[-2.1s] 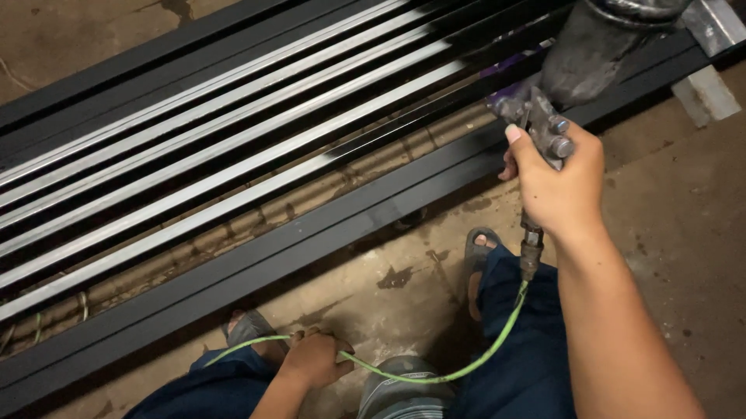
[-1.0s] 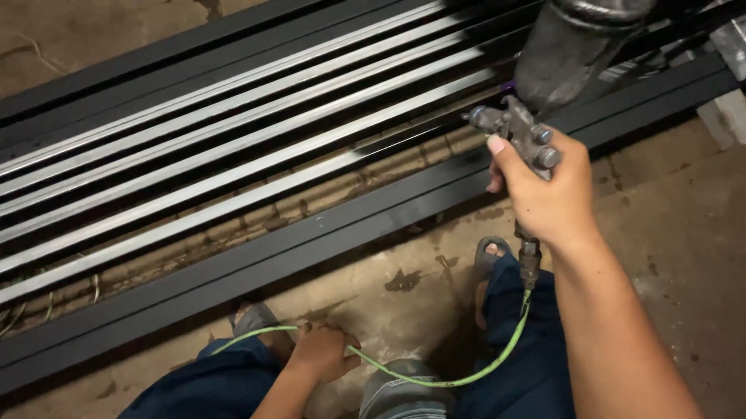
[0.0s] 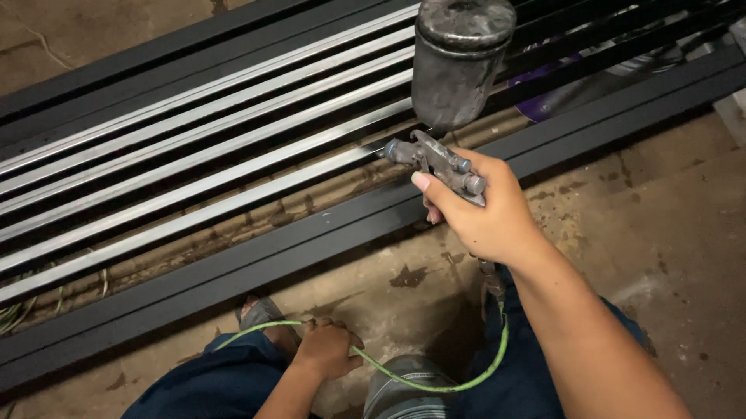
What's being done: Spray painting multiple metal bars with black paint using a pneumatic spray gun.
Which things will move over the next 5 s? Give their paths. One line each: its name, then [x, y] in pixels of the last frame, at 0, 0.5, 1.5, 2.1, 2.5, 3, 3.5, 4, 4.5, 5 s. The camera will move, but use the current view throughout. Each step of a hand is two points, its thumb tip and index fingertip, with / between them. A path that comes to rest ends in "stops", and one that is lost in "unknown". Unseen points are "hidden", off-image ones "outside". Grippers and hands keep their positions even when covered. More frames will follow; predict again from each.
pneumatic spray gun with paint cup: [435, 152] [479, 134] [608, 78] [587, 84] [556, 96] [576, 85] [576, 86] [546, 95] [506, 108] [458, 121]
green air hose: [442, 389] [446, 388] [455, 361] [468, 359] [467, 365] [467, 358] [468, 359] [466, 365] [461, 373] [451, 377]
left hand: [362, 361]/[361, 351] [363, 361]/[362, 352] [368, 350]/[367, 343] [370, 346]/[369, 339] [371, 348]/[369, 341] stops
right hand: [419, 175]/[429, 196] [456, 154]/[460, 170] [572, 93]/[569, 100] [555, 95]/[557, 136] [525, 109]/[533, 151] [544, 100]/[548, 140] [544, 100]/[550, 136] [517, 109]/[524, 141] [481, 124]/[491, 159] [437, 140]/[444, 157]

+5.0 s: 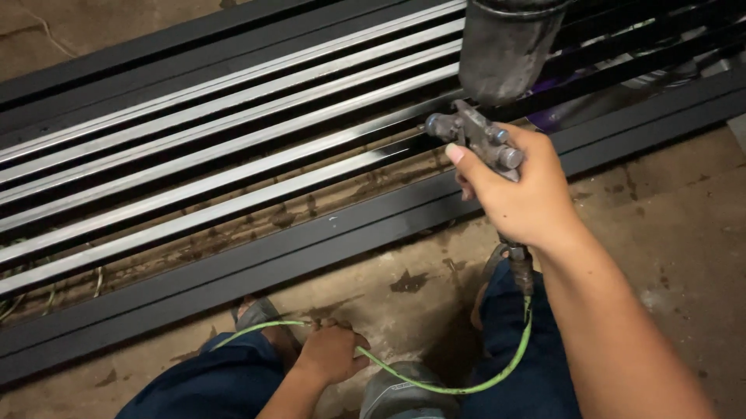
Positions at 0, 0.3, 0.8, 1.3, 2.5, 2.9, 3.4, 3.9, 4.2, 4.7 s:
pneumatic spray gun with paint cup: [476, 129] [441, 140] [413, 145] [452, 131] [552, 102] [586, 94] [594, 92] [539, 110] [500, 121] [450, 137]
green air hose: [455, 391] [448, 394] [440, 395] [447, 393] [463, 375] [467, 367] [472, 368] [466, 380] [458, 386] [451, 391]
right hand: [453, 148]/[459, 166] [423, 159]/[436, 184] [394, 167]/[402, 185] [429, 149]/[442, 177] [525, 116]/[528, 152] [554, 106]/[555, 139] [559, 105]/[558, 135] [509, 125]/[514, 157] [473, 137]/[484, 169] [429, 160]/[440, 181]

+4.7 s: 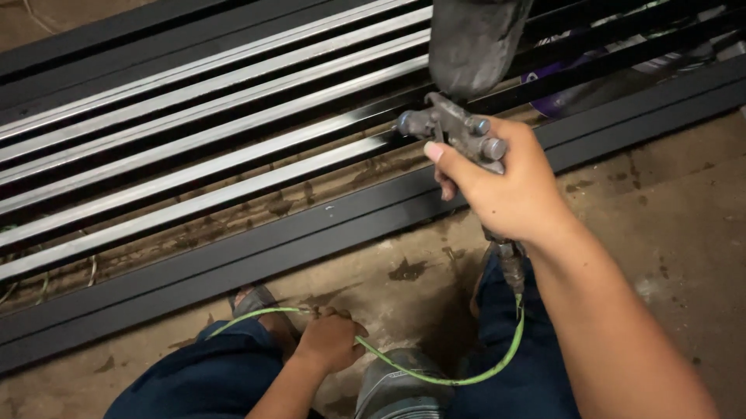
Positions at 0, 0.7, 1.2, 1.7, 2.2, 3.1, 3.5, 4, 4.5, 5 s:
pneumatic spray gun with paint cup: [455, 122] [545, 99] [638, 59] [650, 45] [623, 50] [574, 62] [538, 71] [493, 84] [444, 99] [425, 109]
green air hose: [450, 382] [463, 374] [461, 347] [460, 341] [464, 345] [459, 356] [455, 362] [448, 369] [437, 377] [432, 381]
right hand: [432, 146]/[443, 169] [515, 118]/[515, 133] [610, 63]/[596, 69] [617, 52]/[625, 64] [597, 55]/[620, 7] [549, 70]/[564, 20] [515, 82]/[526, 33] [472, 98]/[478, 48] [425, 114]/[426, 61] [404, 124]/[406, 73]

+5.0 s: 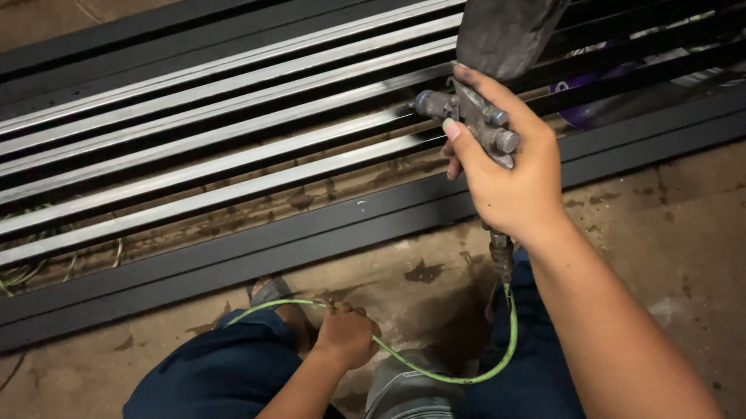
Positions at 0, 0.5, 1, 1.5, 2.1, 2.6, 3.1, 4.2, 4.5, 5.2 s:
pneumatic spray gun with paint cup: [472, 107] [517, 91] [573, 77] [631, 67] [664, 64] [621, 71] [580, 78] [491, 100] [466, 106] [539, 88]
green air hose: [453, 379] [459, 375] [468, 366] [475, 355] [480, 352] [476, 358] [473, 364] [460, 374] [457, 375] [466, 367]
right hand: [450, 121]/[455, 71] [495, 103]/[503, 54] [548, 83]/[567, 37] [603, 72]/[629, 23] [633, 68]/[662, 27] [592, 77]/[615, 28] [552, 86]/[566, 37] [470, 114]/[475, 63] [446, 121]/[449, 70] [514, 96]/[530, 49]

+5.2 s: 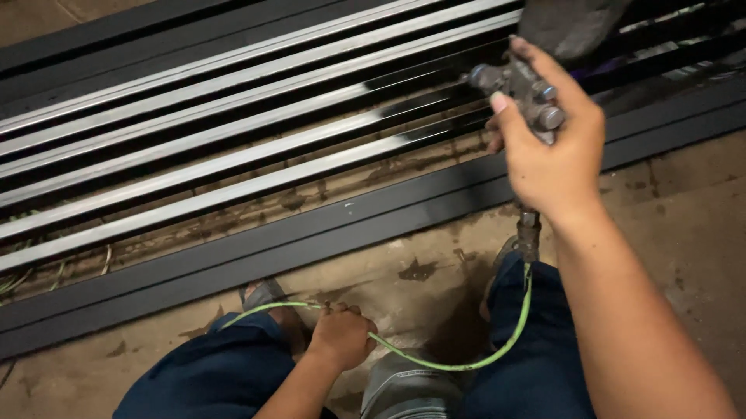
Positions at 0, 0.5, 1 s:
pneumatic spray gun with paint cup: [525, 85] [666, 32] [623, 38]
green air hose: [457, 368] [479, 341] [471, 349]
right hand: [499, 94]/[514, 45] [635, 40]/outside [594, 48]/outside

